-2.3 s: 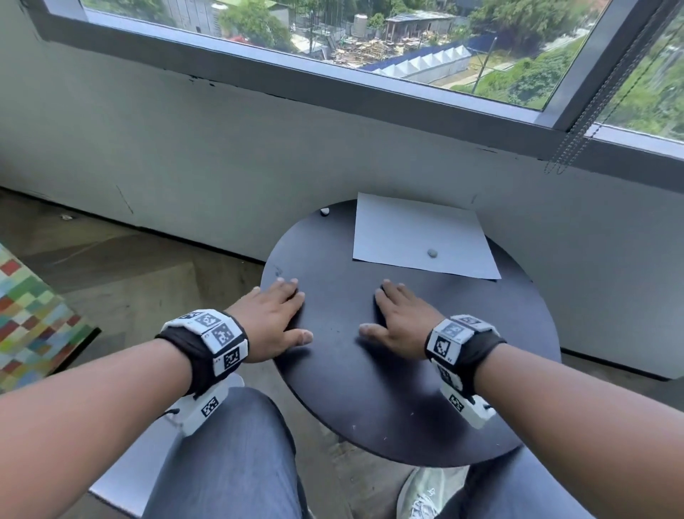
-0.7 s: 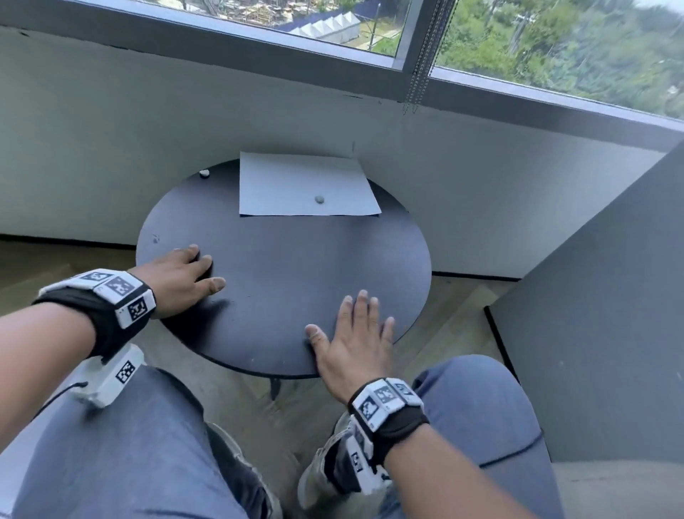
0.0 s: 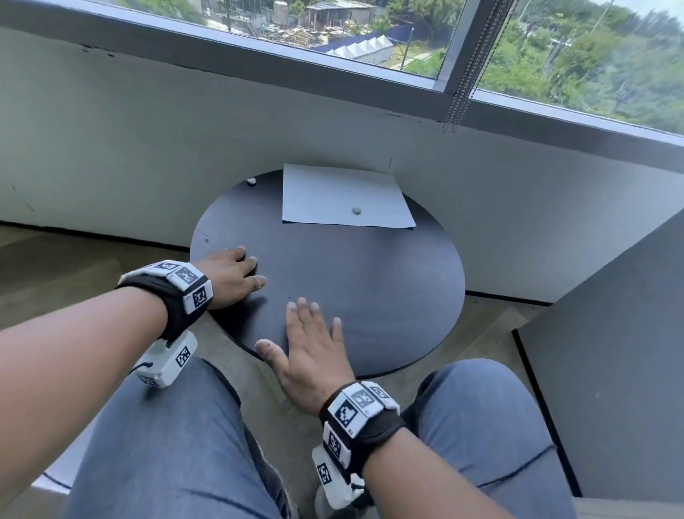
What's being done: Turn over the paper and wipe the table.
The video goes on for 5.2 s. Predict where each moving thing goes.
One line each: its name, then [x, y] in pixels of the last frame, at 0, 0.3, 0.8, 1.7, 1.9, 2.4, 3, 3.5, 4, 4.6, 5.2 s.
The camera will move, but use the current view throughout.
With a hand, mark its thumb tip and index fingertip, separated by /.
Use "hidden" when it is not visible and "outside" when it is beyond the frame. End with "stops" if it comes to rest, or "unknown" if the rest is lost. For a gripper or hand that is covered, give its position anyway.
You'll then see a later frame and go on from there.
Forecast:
left hand: [265, 275]/[245, 275] [266, 277]/[250, 270] [265, 279]/[251, 270] [245, 333]/[224, 277] [270, 378]/[276, 313] [252, 297]/[239, 258] [253, 330]/[253, 279] [273, 353]/[271, 304] [293, 313]/[284, 292] [215, 317]/[227, 276] [223, 312]/[218, 284]
right hand: [261, 341]/[292, 305] [383, 299]/[416, 292] [365, 291]/[395, 273] [286, 275]/[294, 247] [271, 265]/[270, 235] [291, 268]/[281, 243] [282, 301]/[269, 288] [292, 311]/[278, 284] [299, 331]/[293, 291] [330, 343]/[363, 313] [236, 300]/[263, 266]

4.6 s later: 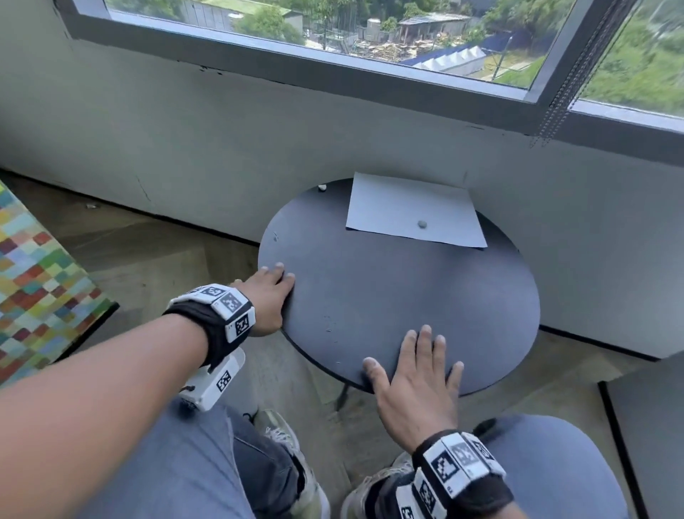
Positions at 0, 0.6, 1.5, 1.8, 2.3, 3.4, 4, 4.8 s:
white plastic waste bin: hidden hidden [202, 302] [217, 289] [271, 369] [261, 376] [270, 375] [278, 379]
left hand: [272, 310]/[287, 273] [279, 306]/[278, 280] [154, 309]/[147, 323] [183, 283]/[190, 282] [243, 348]/[246, 336] [249, 378]/[263, 378] [248, 376]/[263, 376] [246, 376]/[265, 372]
right hand: [375, 355]/[415, 331] [290, 297]/[320, 268] [361, 341]/[379, 304] [364, 338]/[383, 303] [374, 340]/[407, 316] [269, 373]/[297, 321] [279, 378]/[306, 325] [349, 328]/[383, 301]

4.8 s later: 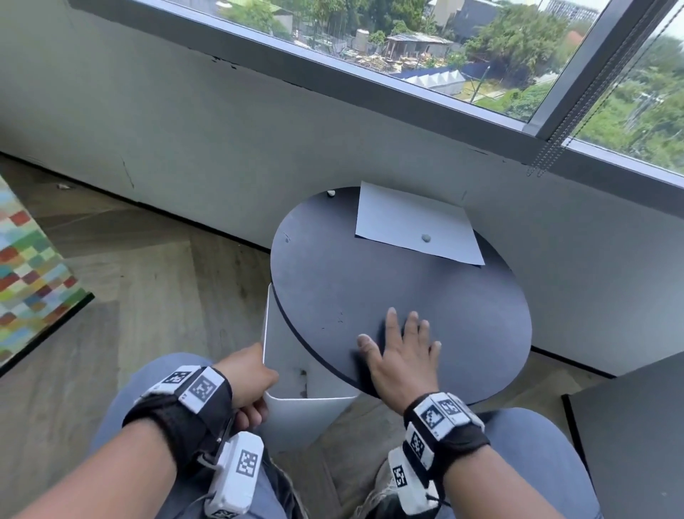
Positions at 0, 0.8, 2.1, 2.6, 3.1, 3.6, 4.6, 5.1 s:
white plastic waste bin: [301, 383] [281, 372] [297, 376] stops
left hand: [261, 378]/[278, 375] [271, 374]/[275, 378] [258, 373]/[271, 366] [259, 373]/[275, 365] [262, 375]/[279, 367] [264, 373]/[281, 361] [267, 381]/[274, 363] [267, 373]/[280, 365]
right hand: [365, 335]/[395, 310] [278, 375]/[297, 329] [325, 350]/[331, 308] [350, 302]/[373, 271] [370, 288]/[391, 268] [444, 277]/[462, 275] [475, 293]/[494, 293] [456, 291]/[471, 273]

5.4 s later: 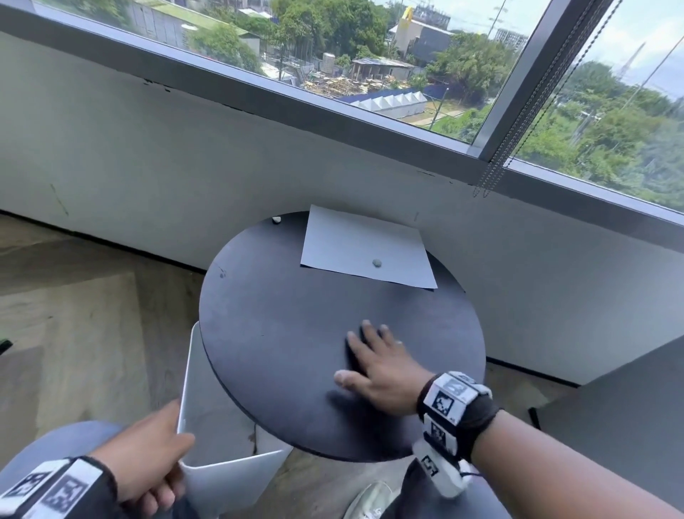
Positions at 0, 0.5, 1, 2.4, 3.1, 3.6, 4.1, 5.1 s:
white plastic waste bin: [230, 437] [227, 437] [228, 435] [227, 440] [226, 441] [226, 441] [208, 438] [229, 446]
right hand: [339, 373]/[355, 331] [349, 326]/[374, 298] [312, 359]/[337, 318] [288, 321]/[312, 288] [309, 331]/[333, 303] [321, 352]/[342, 314] [209, 462]/[246, 390] [324, 331]/[337, 300]

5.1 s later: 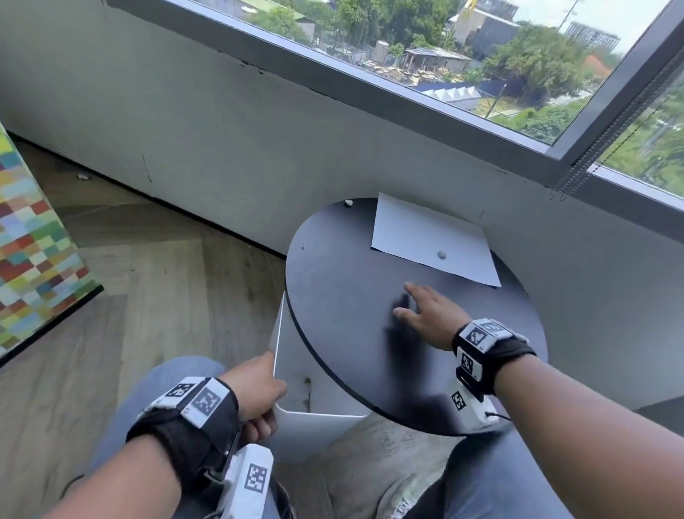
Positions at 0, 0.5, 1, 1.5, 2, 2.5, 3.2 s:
right hand: [397, 309]/[408, 283] [356, 300]/[375, 266] [416, 306]/[437, 287] [444, 318]/[464, 314] [332, 324]/[340, 284] [297, 305]/[302, 269] [318, 341]/[325, 292]

